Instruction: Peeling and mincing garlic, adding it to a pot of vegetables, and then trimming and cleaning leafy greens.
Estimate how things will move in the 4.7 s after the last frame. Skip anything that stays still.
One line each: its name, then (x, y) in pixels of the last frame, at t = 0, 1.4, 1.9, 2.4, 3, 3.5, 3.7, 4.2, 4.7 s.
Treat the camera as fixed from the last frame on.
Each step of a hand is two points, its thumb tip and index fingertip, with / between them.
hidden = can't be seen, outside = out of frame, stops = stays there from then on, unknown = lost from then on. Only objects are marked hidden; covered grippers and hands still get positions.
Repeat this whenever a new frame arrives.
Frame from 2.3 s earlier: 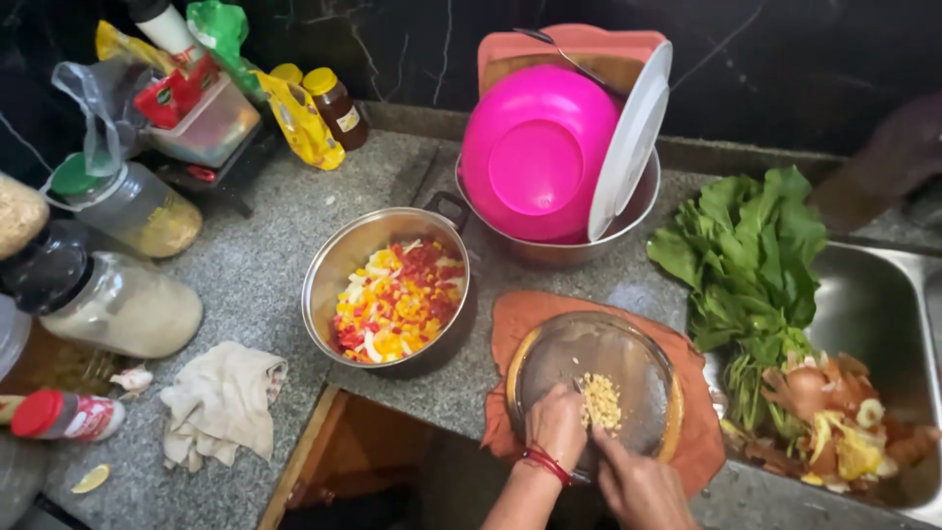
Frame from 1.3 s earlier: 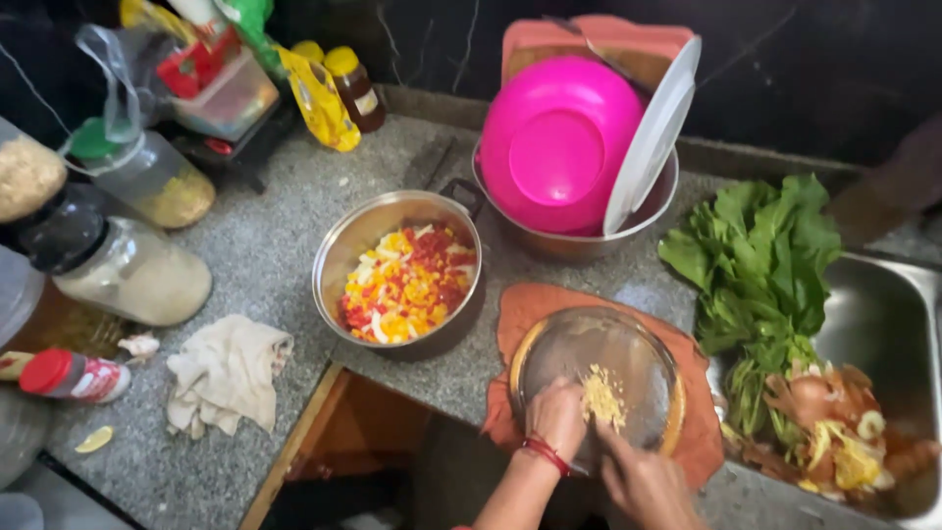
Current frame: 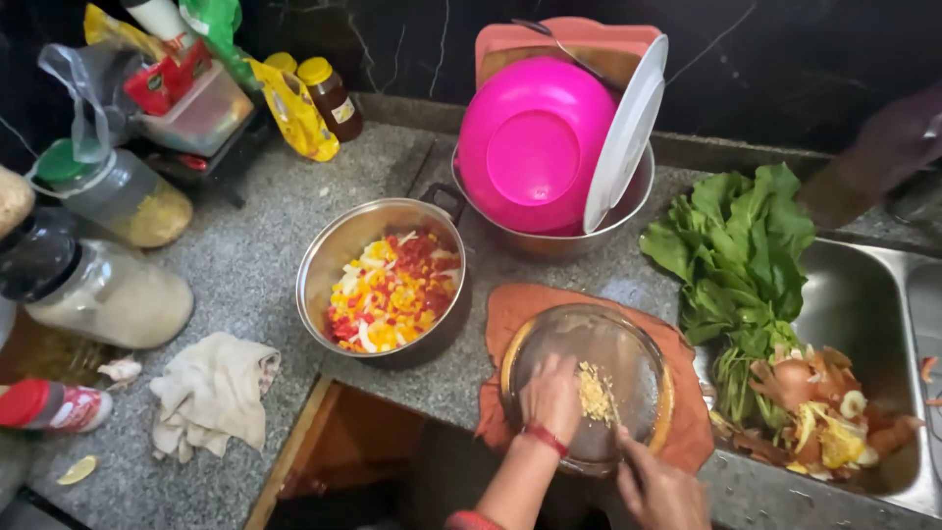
kitchen knife with dark handle: (614, 412) (587, 400) (607, 392) (600, 403) (580, 398) (580, 404) (574, 402) (601, 402) (589, 400)
left hand: (574, 381)/(575, 368) (559, 409)/(566, 407) (568, 394)/(581, 377) (570, 387)/(572, 389) (577, 403)/(572, 396) (567, 409)/(566, 408) (568, 404)/(568, 404) (579, 384)/(584, 383) (574, 388)/(577, 389)
right hand: (630, 475)/(625, 435) (608, 452)/(600, 414) (629, 446)/(618, 409) (618, 458)/(608, 421) (604, 451)/(591, 411) (600, 458)/(591, 419) (595, 463)/(586, 415) (619, 455)/(610, 415) (603, 446)/(598, 416)

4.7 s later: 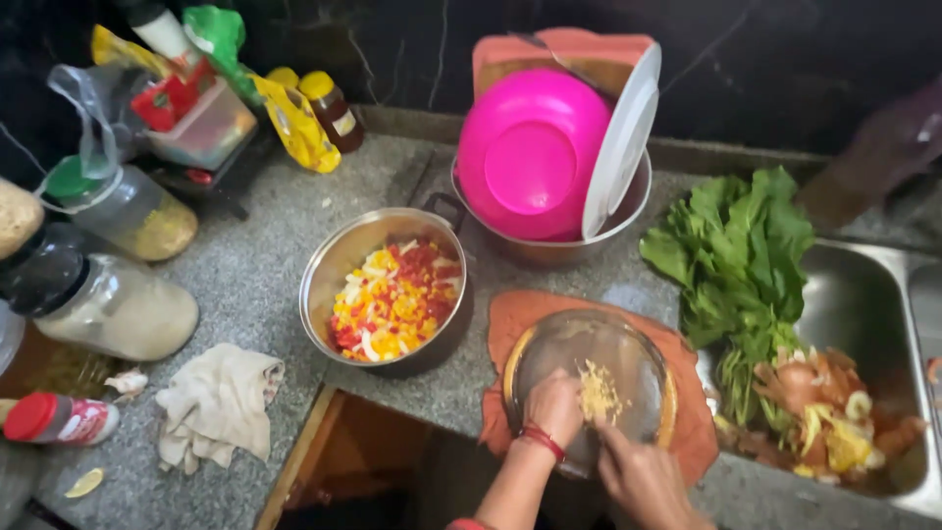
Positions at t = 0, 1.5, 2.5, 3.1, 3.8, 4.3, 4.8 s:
kitchen knife with dark handle: (593, 409) (582, 415) (606, 418) (590, 409) (596, 415) (618, 407) (619, 392)
left hand: (578, 398)/(580, 399) (570, 411)/(571, 410) (582, 398)/(589, 385) (580, 410)/(581, 402) (562, 410)/(572, 402) (587, 400)/(577, 402) (565, 400)/(574, 382)
right hand: (609, 456)/(603, 425) (607, 471)/(599, 432) (620, 465)/(614, 427) (608, 457)/(598, 424) (621, 464)/(611, 432) (642, 463)/(630, 427) (646, 440)/(633, 405)

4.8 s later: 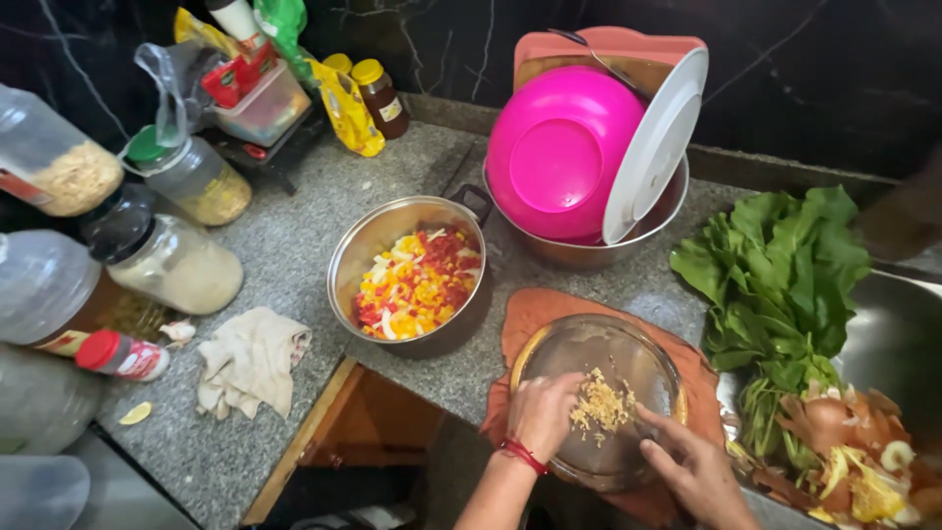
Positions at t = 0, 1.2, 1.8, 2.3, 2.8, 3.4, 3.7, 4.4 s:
kitchen knife with dark handle: (629, 400) hidden (391, 190) (422, 212) (455, 279) (516, 233) (660, 294) (730, 469)
round wooden cutting board: (598, 400) (565, 336) (382, 200) (384, 198) (288, 166) (314, 175) (516, 312) (568, 383)
pile of minced garlic: (601, 405) (553, 360) (385, 222) (427, 301) stops
left hand: (570, 399)/(581, 383) (446, 326)/(455, 325) (289, 197)/(297, 189) (297, 190)/(303, 179) (189, 207)/(208, 196) (208, 212)/(230, 193) (412, 296)/(428, 291) (509, 352)/(503, 321)

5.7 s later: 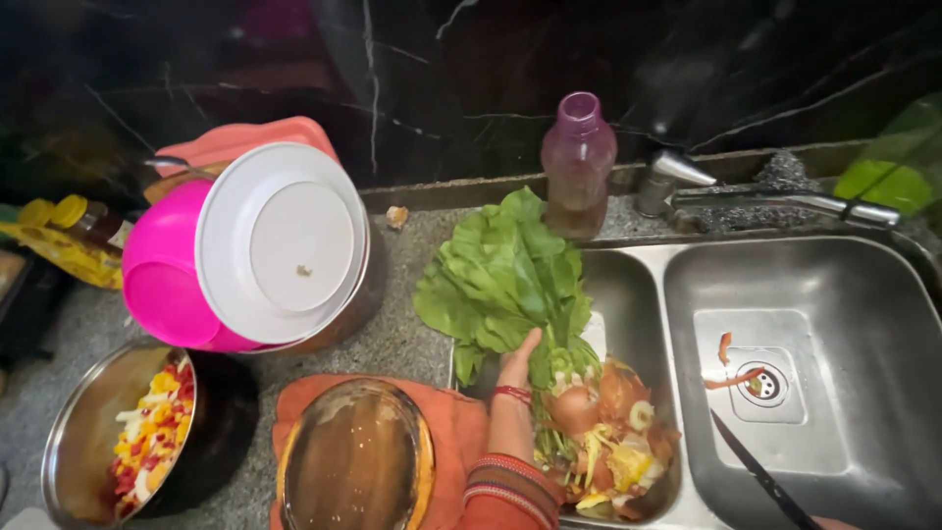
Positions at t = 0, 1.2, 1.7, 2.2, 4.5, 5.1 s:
kitchen knife with dark handle: (758, 471) (708, 469) (737, 447) hidden (660, 303) (770, 358)
bunch of leafy greens: (511, 287) (478, 283) (397, 301) (341, 385) hidden (605, 362)
left hand: (533, 332)/(534, 338) (531, 333)/(522, 320) (478, 356)/(472, 337) (452, 433)/(458, 406) unknown
right hand: (857, 490)/(854, 464) (727, 500)/(730, 477) (773, 500)/(773, 476) (787, 377)/(809, 363) (677, 345)/(676, 332) (848, 407)/(809, 363)

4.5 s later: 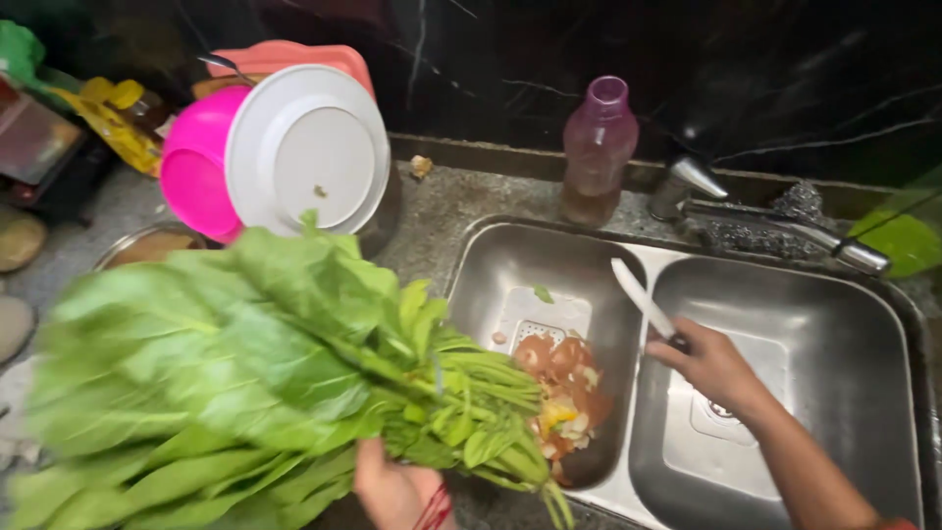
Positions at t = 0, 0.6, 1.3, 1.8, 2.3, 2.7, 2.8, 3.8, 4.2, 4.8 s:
kitchen knife with dark handle: (649, 308) (737, 383) (696, 418) hidden hidden hidden hidden (615, 341) (577, 352) (624, 338)
bunch of leafy greens: hidden (581, 351) (581, 356) (507, 330) (495, 307) (496, 297) (496, 299) (494, 299) (489, 299) (499, 306)
right hand: (653, 351)/(657, 340) (798, 445)/(773, 397) (784, 484)/(727, 427) (719, 446)/(673, 399) (630, 390)/(598, 343) (663, 403)/(617, 377) (666, 386)/(621, 350) (646, 371)/(632, 340) (586, 395)/(612, 356) (606, 393)/(615, 391)

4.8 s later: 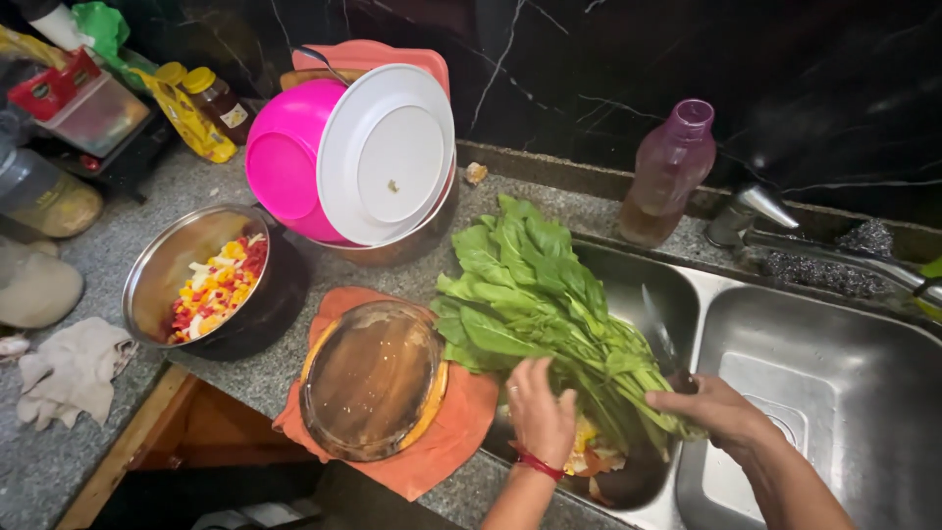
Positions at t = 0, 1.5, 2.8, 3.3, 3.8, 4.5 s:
kitchen knife with dark handle: (667, 350) (667, 354) (662, 366) (683, 339) (682, 324) (799, 326)
bunch of leafy greens: (542, 309) (547, 317) (541, 310) (544, 318) (543, 308) (578, 314)
left hand: (572, 395)/(550, 363) (569, 360)/(570, 352) (607, 390)/(609, 392) (560, 431)/(548, 416) (618, 422)/(618, 336) (588, 220)/(584, 211)
right hand: (647, 403)/(653, 404) (659, 411)/(662, 401) (652, 416)/(657, 391) (666, 391)/(670, 371) (668, 376)/(664, 366) (772, 367)/(755, 359)

